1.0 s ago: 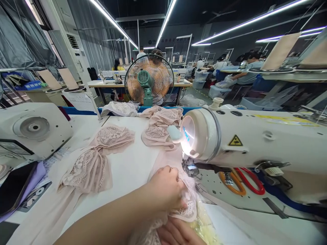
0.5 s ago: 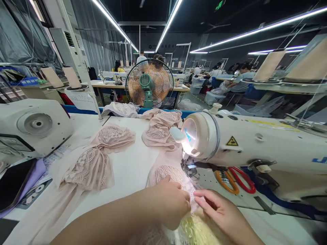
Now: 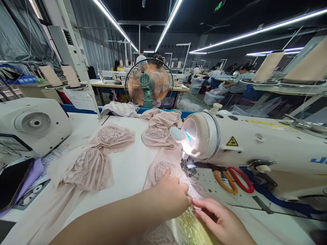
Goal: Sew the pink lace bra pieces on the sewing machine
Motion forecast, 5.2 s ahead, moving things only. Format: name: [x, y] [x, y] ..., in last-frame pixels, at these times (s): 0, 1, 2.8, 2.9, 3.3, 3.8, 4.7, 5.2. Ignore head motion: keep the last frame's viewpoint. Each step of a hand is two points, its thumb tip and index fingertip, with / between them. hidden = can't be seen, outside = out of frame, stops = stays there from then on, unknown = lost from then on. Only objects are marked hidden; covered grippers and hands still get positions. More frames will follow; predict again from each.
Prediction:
pink lace bra piece: [166, 201] [163, 198] [167, 192] [168, 194] [172, 198] [173, 198] [178, 196] [180, 189]
left hand: [185, 203]/[184, 202] [176, 189]/[184, 186] [177, 173]/[173, 169] [173, 173]/[173, 169] [172, 178]/[177, 175] [179, 183]/[176, 186] [187, 183]/[181, 177] [191, 195]/[180, 173]
right hand: [196, 207]/[191, 209] [195, 199]/[185, 185] unknown

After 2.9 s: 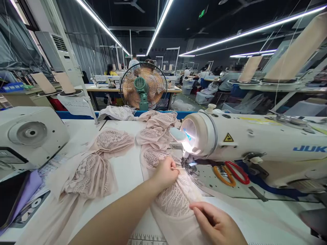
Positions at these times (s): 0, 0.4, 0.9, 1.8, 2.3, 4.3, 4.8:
pink lace bra piece: [173, 194] [177, 198] [178, 197] [182, 195] [184, 187] [177, 170] [176, 168]
left hand: [176, 172]/[176, 169] [175, 177]/[180, 174] [182, 182]/[180, 185] [190, 181]/[183, 176] [195, 192]/[182, 172] [195, 193]/[194, 190] [197, 210]/[193, 197]
right hand: [192, 204]/[192, 216] [195, 202]/[197, 217] [197, 201]/[201, 218] [196, 191]/[209, 205] [197, 189]/[191, 192] [216, 226]/[203, 222] unknown

